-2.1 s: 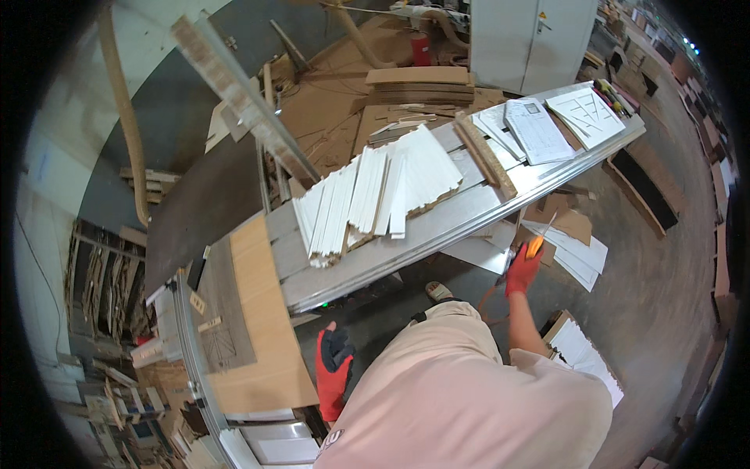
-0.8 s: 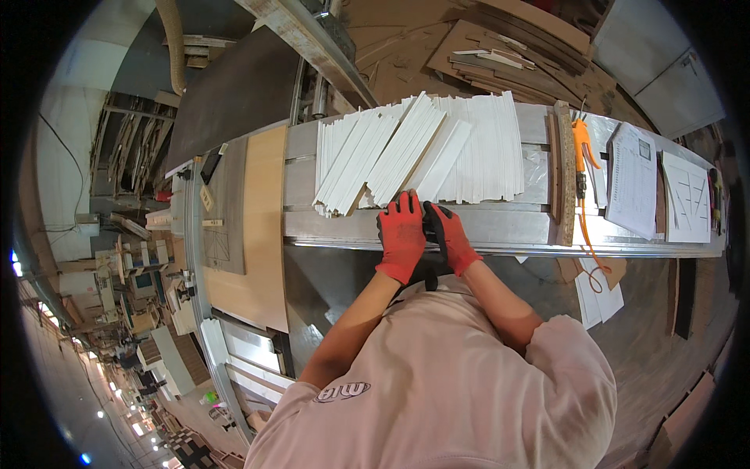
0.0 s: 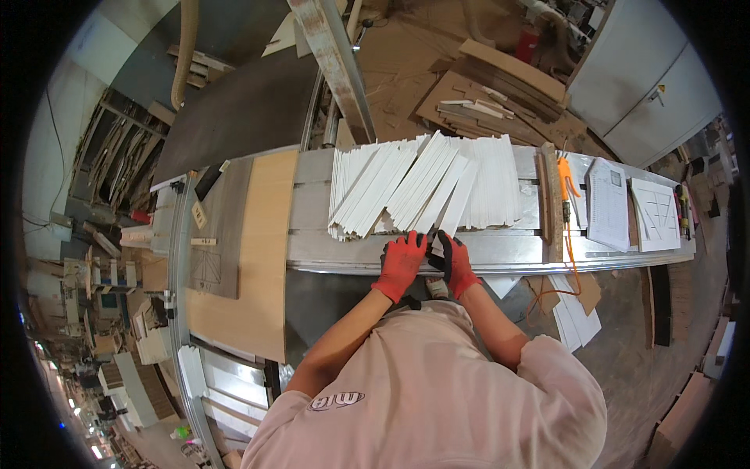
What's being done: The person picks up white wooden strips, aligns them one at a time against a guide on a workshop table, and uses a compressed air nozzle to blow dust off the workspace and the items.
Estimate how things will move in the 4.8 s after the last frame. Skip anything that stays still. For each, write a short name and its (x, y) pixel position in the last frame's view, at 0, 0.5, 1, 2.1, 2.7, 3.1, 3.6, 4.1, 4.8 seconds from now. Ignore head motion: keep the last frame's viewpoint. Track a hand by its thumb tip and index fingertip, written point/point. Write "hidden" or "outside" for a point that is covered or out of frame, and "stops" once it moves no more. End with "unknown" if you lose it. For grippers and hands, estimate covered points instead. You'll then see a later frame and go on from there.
bundle of white wooden strips: (451, 197) (457, 202) (273, 280) (203, 327) (215, 272) (211, 311) stops
left hand: (410, 255)/(419, 235) (421, 277)/(424, 247) (296, 285)/(279, 273) (209, 319)/(213, 316) (232, 314)/(235, 309) (214, 304)/(216, 299) (212, 302)/(209, 292) stops
right hand: (443, 233)/(434, 236) (441, 245)/(440, 242) (343, 304)/(347, 277) (253, 322)/(233, 303) (252, 272)/(235, 261) (249, 299)/(235, 288) (253, 292)/(247, 291) (255, 301)/(247, 296) (260, 295)/(251, 294)

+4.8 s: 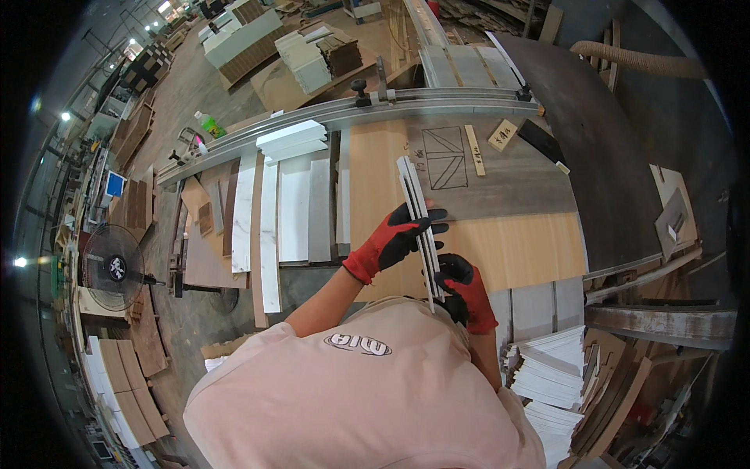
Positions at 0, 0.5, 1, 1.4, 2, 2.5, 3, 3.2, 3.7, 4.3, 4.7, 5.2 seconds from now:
bundle of white wooden strips: (420, 227) (434, 218) (442, 229) (445, 231) (484, 197) (533, 162) (545, 168) (546, 169) (541, 164) stops
left hand: (424, 220)/(433, 203) (450, 231)/(440, 203) (457, 240)/(449, 212) (460, 246)/(456, 214) (469, 184)/(468, 178) (511, 152)/(514, 129) (516, 157)/(525, 145) (518, 155)/(526, 143) (506, 154)/(522, 143) (511, 152)/(521, 144) (512, 152)/(522, 143) (513, 156)/(528, 134)
right hand: (441, 281)/(438, 262) (436, 258)/(445, 239) (435, 259)/(442, 246) (437, 261)/(443, 247) (488, 233)/(506, 217) (545, 183)/(554, 168) (566, 199)/(582, 205) (569, 193)/(575, 203) (566, 191)/(576, 202) (562, 187)/(581, 184) (543, 181)/(552, 172) (531, 166)/(535, 160)

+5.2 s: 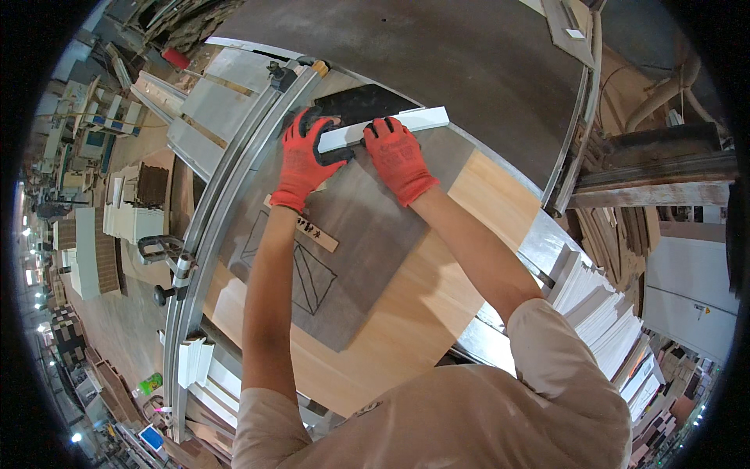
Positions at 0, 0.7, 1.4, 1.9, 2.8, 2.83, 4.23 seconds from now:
left hand: (343, 158)/(332, 120) (339, 151)/(334, 129) (338, 152)/(332, 131) (337, 152)/(331, 129) (339, 151)/(333, 129) (339, 151)/(332, 129) (347, 141)/(337, 123)
right hand: (373, 146)/(371, 132) (380, 142)/(374, 129) (394, 141)/(384, 125) (390, 140)/(381, 123) (386, 140)/(381, 123) (385, 140)/(380, 123) (393, 131)/(387, 115)

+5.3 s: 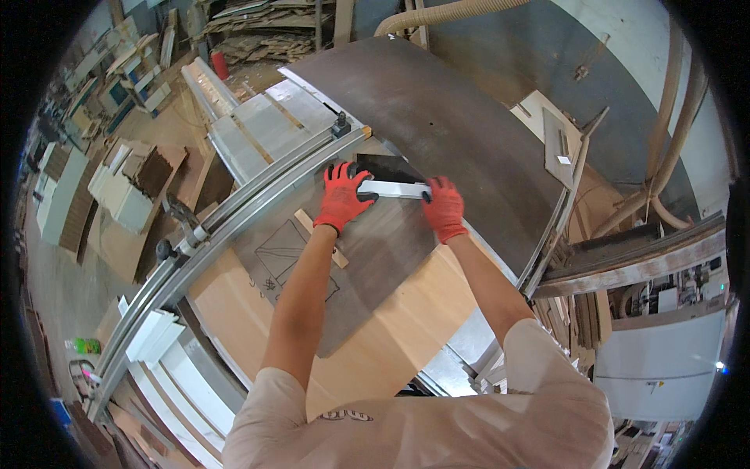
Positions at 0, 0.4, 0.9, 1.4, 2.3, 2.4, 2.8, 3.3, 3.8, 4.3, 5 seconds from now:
bundle of white wooden strips: (394, 190) (397, 190) (399, 208) (203, 342) (161, 330) (163, 326) (155, 350) (164, 346) stops
bundle of white wooden strips: hidden hidden hidden hidden hidden hidden hidden hidden hidden (542, 375) (527, 364)
left hand: (371, 196)/(366, 174) (404, 198)/(397, 208) (400, 213)/(398, 216) (206, 343)/(201, 342) (164, 324)/(166, 329) (166, 323)/(167, 331) (164, 330)/(157, 339) unknown
right hand: (424, 200)/(428, 180) (442, 200)/(450, 182) (441, 243)/(451, 232) (367, 352)/(369, 336) (370, 347)/(373, 333) (371, 346)/(374, 333) (370, 346)/(372, 334) (372, 344)/(371, 331) (409, 394)/(401, 379) (507, 411)/(515, 400) (535, 402)/(543, 401)

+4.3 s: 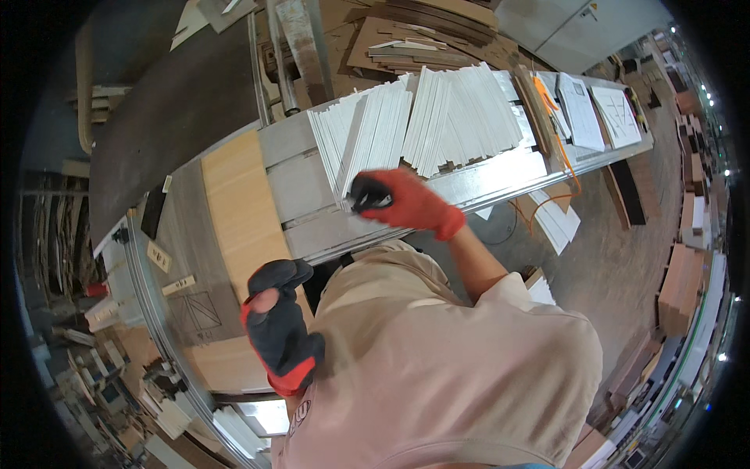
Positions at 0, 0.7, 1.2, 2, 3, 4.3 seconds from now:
bundle of white wooden strips: (355, 143) (354, 146) (355, 145) (357, 135) (235, 234) (234, 277)
left hand: (323, 336)/(278, 281) (353, 209)/(341, 179) (347, 200)/(342, 178) (356, 193)/(343, 171) (260, 239)/(254, 222) (254, 269)/(229, 255)
right hand: (370, 210)/(365, 191) (418, 156)/(432, 142) (410, 151)/(422, 137) (359, 159)/(363, 161) (287, 252)/(264, 215) (276, 272)/(260, 258)

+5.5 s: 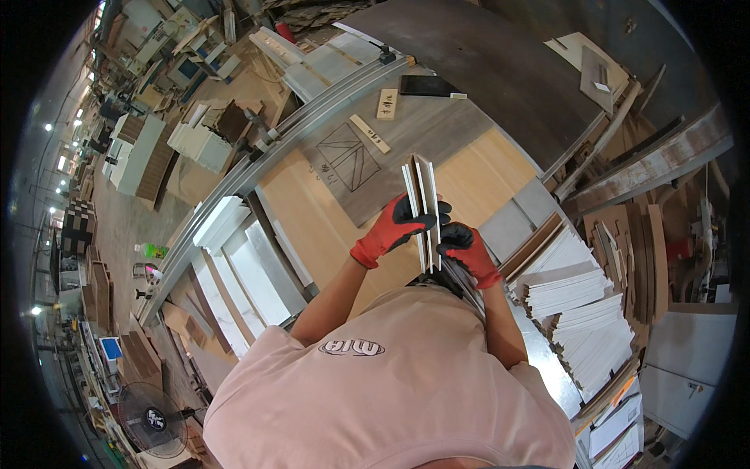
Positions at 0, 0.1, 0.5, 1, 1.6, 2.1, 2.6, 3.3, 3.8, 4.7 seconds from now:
bundle of white wooden strips: (423, 212) (422, 213) (435, 199) (446, 171) (452, 107) (443, 105) stops
left hand: (431, 222)/(438, 197) (432, 226)/(438, 199) (444, 222)/(439, 196) (459, 188)/(452, 157) (412, 115)/(412, 96) (409, 114)/(410, 98) stops
right hand: (441, 252)/(440, 235) (439, 254)/(439, 235) (453, 230)/(458, 192) (476, 164)/(486, 145) (494, 112)/(496, 111) (478, 107)/(487, 113) (470, 111)/(482, 99) (446, 116)/(444, 107) (444, 115)/(442, 107) (437, 113)/(439, 107)

